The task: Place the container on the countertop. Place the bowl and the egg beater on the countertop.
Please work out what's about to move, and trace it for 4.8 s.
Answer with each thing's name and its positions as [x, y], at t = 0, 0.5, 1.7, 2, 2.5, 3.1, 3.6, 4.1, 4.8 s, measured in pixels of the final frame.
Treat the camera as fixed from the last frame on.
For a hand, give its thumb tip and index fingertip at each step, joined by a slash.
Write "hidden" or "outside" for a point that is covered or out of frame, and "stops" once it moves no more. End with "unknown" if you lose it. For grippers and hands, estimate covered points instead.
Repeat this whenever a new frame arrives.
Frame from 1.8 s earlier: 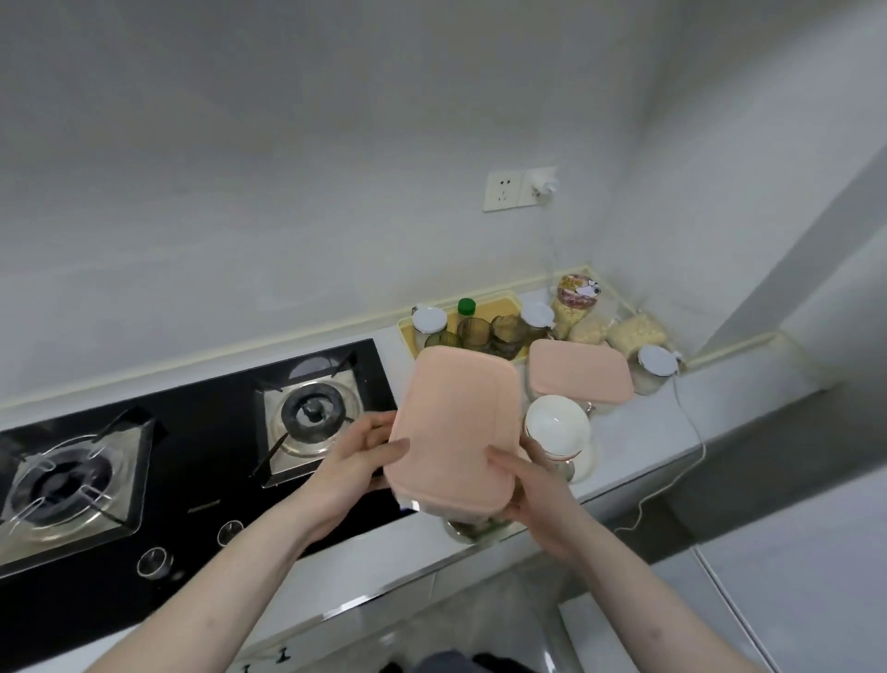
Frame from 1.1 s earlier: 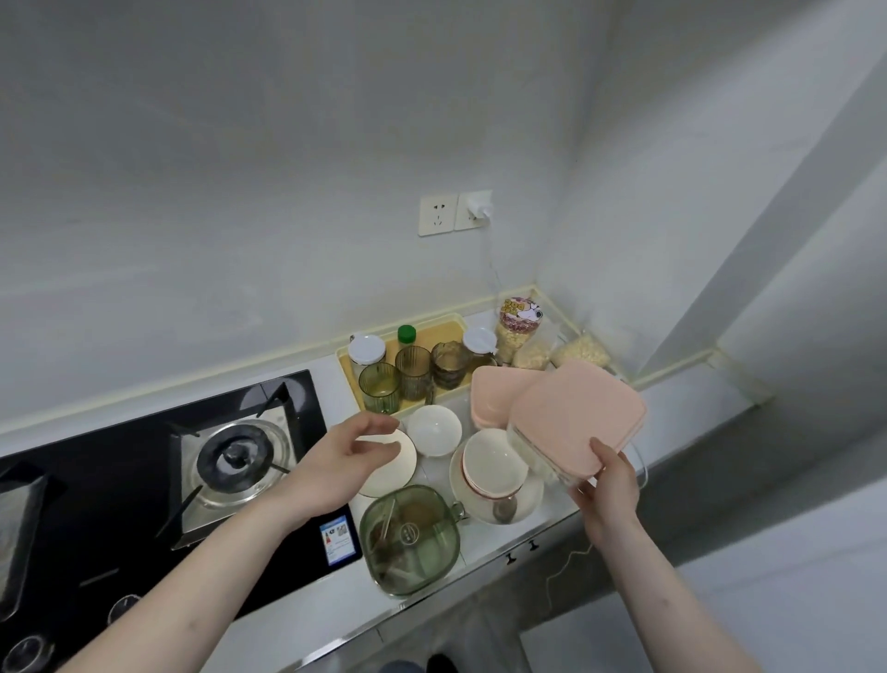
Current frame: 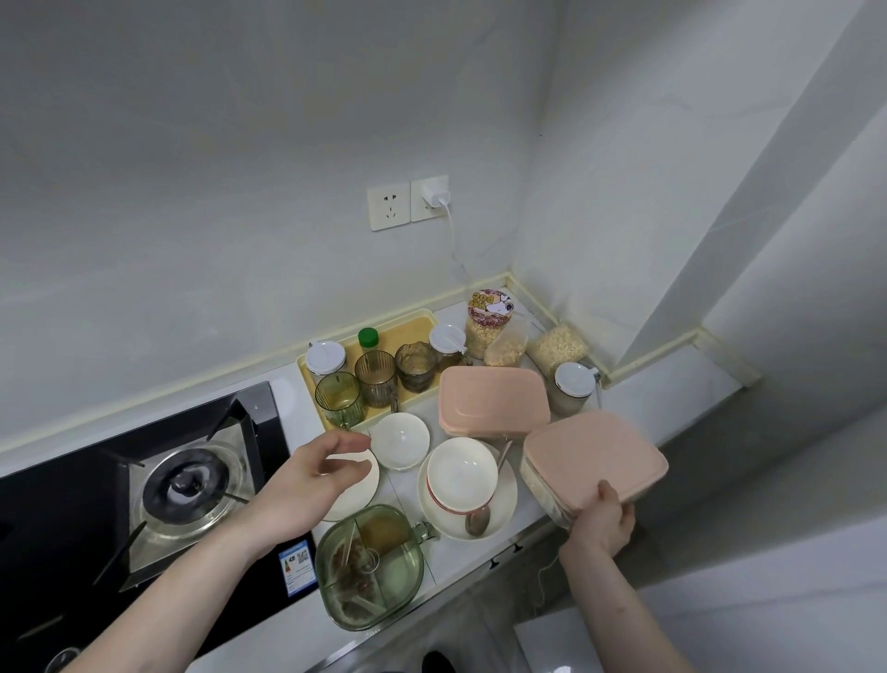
food container with pink lid: [593, 465] [530, 376] [495, 385] stops
left hand: [368, 462]/[374, 442] [352, 453]/[357, 434] [331, 480]/[331, 461] [304, 491]/[299, 466] [75, 639]/[60, 606] outside outside outside/[48, 571] outside/[830, 629]
right hand: [600, 480]/[621, 495] [522, 394]/[529, 401] [503, 410]/[526, 415] [414, 424]/[419, 398] [185, 550]/[165, 517] [14, 604]/[4, 541] [51, 624]/[34, 533] outside/[403, 640] unknown

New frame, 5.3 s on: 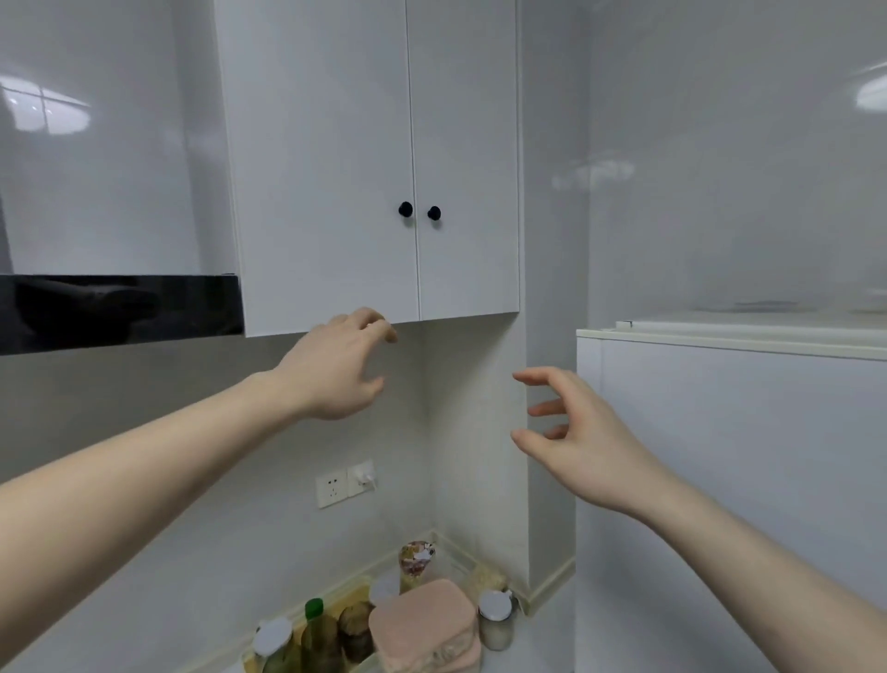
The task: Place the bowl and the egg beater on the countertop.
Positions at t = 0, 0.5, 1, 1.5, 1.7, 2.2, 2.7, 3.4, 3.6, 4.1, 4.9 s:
white cabinet door with black knob: [322, 155] [322, 155] [322, 155] [322, 155] [322, 155] [351, 90] [379, 82] [303, 48] [269, 36] [287, 139] [287, 139]
left hand: [383, 376]/[392, 338] [357, 291]/[370, 257] [382, 247]/[392, 208] [408, 242]/[408, 207] [408, 237]/[407, 212] [433, 231]/[427, 207] [451, 207]/[447, 185] [347, 135]/[299, 127] [318, 130]/[275, 115] [432, 193]/[446, 122] [344, 283]/[321, 264]
right hand: [518, 427]/[513, 375] [453, 350]/[454, 306] [444, 282]/[442, 240] [476, 239]/[470, 201] [482, 245]/[475, 209] [481, 235]/[478, 197] [456, 231]/[457, 190] [415, 252]/[415, 215] [400, 266]/[400, 227] [411, 284]/[409, 252] [401, 283]/[393, 264]

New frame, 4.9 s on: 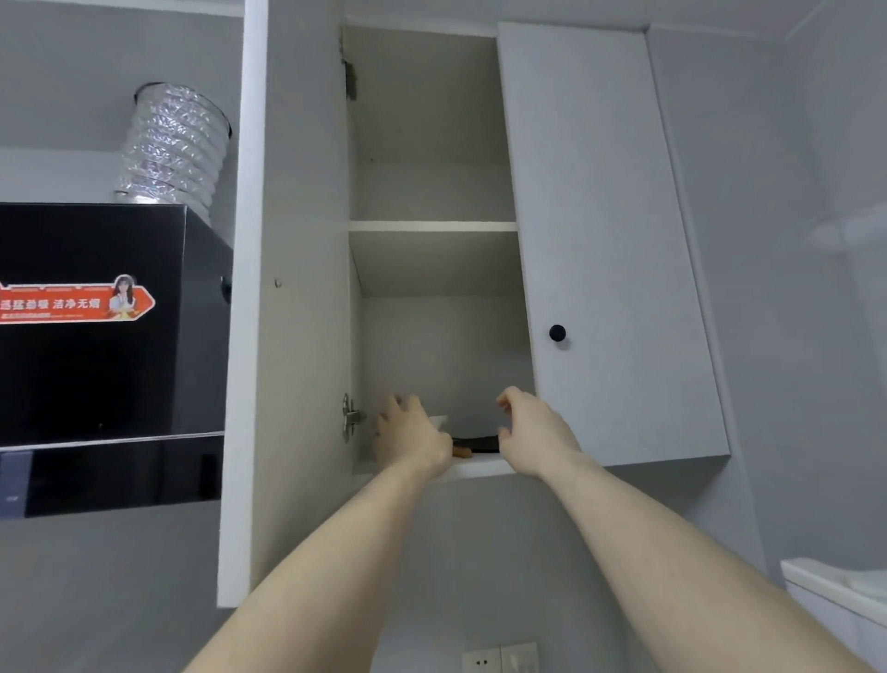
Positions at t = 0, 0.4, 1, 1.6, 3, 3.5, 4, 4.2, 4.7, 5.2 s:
white bowl with dark rim: [434, 425] [434, 425] [420, 431] [411, 398] [430, 399] [364, 630] hidden hidden hidden hidden
wire whisk with orange handle: [462, 450] [462, 450] [450, 446] [450, 441] [510, 351] [532, 512] outside outside outside outside
left hand: [438, 429]/[418, 407] [436, 436]/[415, 419] [425, 429]/[407, 421] [423, 411]/[412, 407] [435, 437]/[422, 428] outside unknown
right hand: [508, 425]/[501, 401] [477, 443]/[479, 425] [456, 444]/[462, 450] [479, 442]/[478, 430] [505, 426]/[503, 420] [477, 618]/[474, 612] outside unknown

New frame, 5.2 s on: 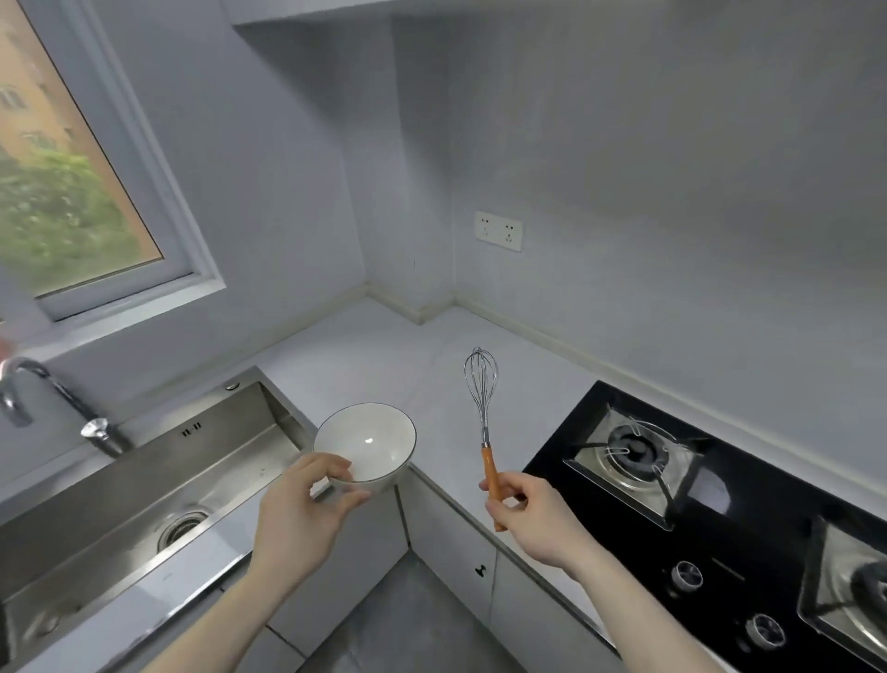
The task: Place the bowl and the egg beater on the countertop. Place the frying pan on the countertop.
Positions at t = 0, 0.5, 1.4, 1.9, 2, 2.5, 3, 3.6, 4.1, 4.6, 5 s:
white bowl with dark rim: [364, 445] [360, 377] [372, 346] [375, 337] [376, 334] [381, 329] [385, 326] [383, 326] [383, 326] [383, 326] hidden
wire whisk with orange handle: [486, 436] [449, 377] [440, 353] [435, 342] [435, 343] [430, 340] [425, 341] [418, 343] [418, 343] [418, 343] hidden
left hand: [369, 497]/[352, 492] [360, 396]/[348, 389] [374, 354]/[366, 353] [377, 346]/[370, 344] [377, 345]/[371, 341] [381, 340]/[376, 338] [377, 336]/[378, 333] [354, 342]/[359, 336] [386, 327]/[392, 318] [520, 391]/[537, 381] [767, 595]/[814, 582]
right hand: [488, 499]/[481, 489] [440, 416]/[438, 410] [435, 378]/[437, 378] [425, 358]/[427, 363] [425, 358]/[426, 363] [419, 355]/[421, 358] [406, 358]/[419, 356] [400, 354]/[414, 348] [432, 339]/[441, 327] [558, 436]/[582, 411] outside

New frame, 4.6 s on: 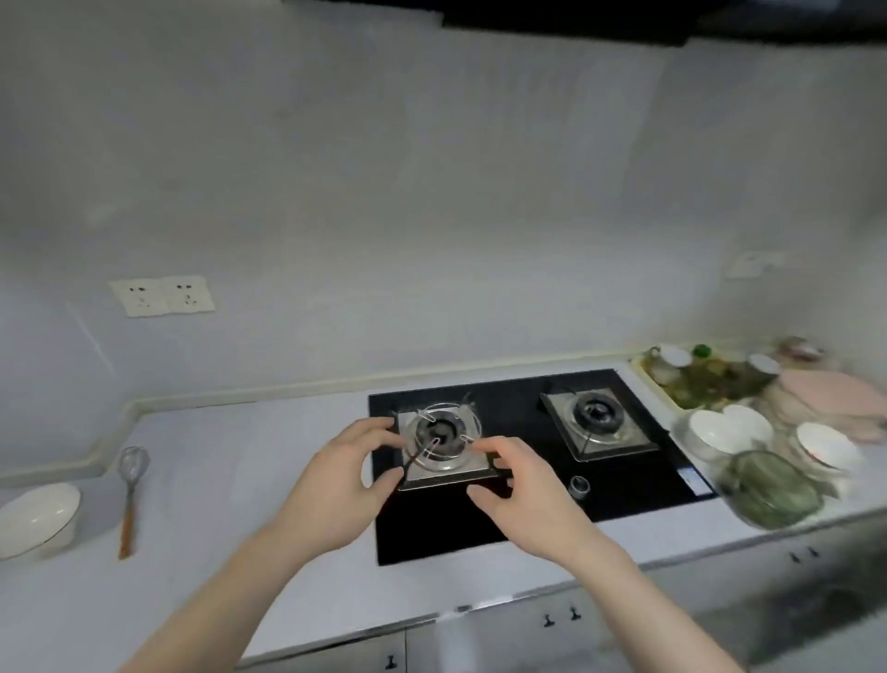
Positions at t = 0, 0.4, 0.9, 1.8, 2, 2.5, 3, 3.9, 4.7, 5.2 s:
left hand: [398, 470]/[407, 447] [711, 490]/[718, 460] outside outside outside outside outside outside outside outside
right hand: [470, 486]/[468, 445] [819, 524]/[816, 468] outside outside outside outside outside outside outside outside

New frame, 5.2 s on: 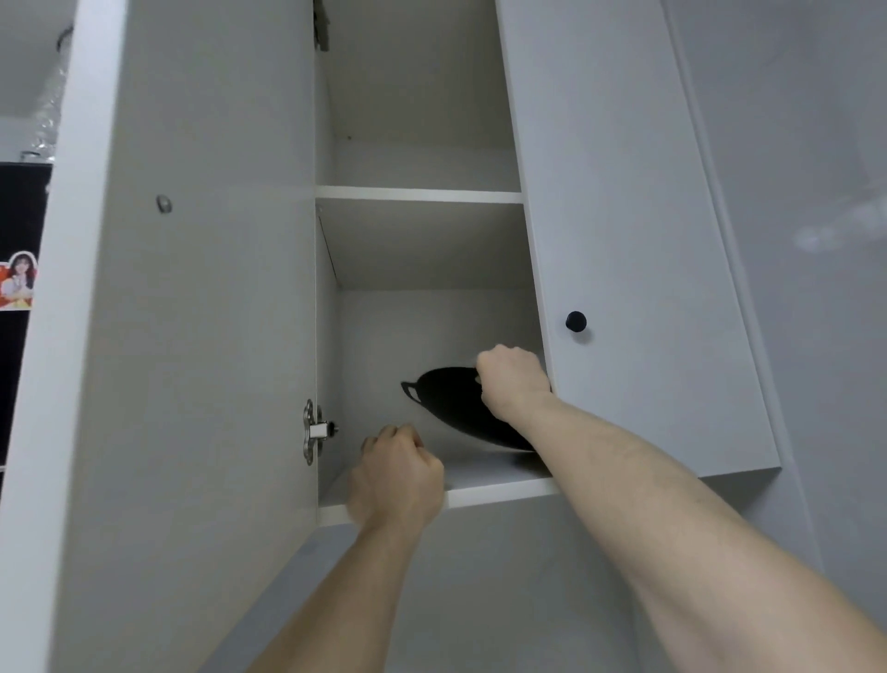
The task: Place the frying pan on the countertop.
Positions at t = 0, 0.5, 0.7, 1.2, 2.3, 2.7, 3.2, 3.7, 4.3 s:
white cabinet door with black knob: [191, 250] [191, 250] [191, 250] [191, 250] [214, 90] [222, 83] [314, 116] [413, 195] [423, 289]
black two-handled frying pan: [475, 408] [472, 371] [468, 348] [486, 307] [601, 173] hidden hidden outside outside
left hand: [407, 447]/[418, 448] [407, 450]/[420, 447] [408, 456]/[421, 449] [414, 479]/[430, 457] [112, 471]/outside [130, 555]/[24, 228] [461, 555]/[364, 252] [397, 586]/[476, 466] [394, 573]/[455, 479]
right hand: [500, 378]/[492, 380] [478, 307]/[476, 304] [489, 276]/[485, 282] [523, 217]/[515, 230] [695, 32]/[734, 29] [853, 133]/[862, 241] outside outside outside

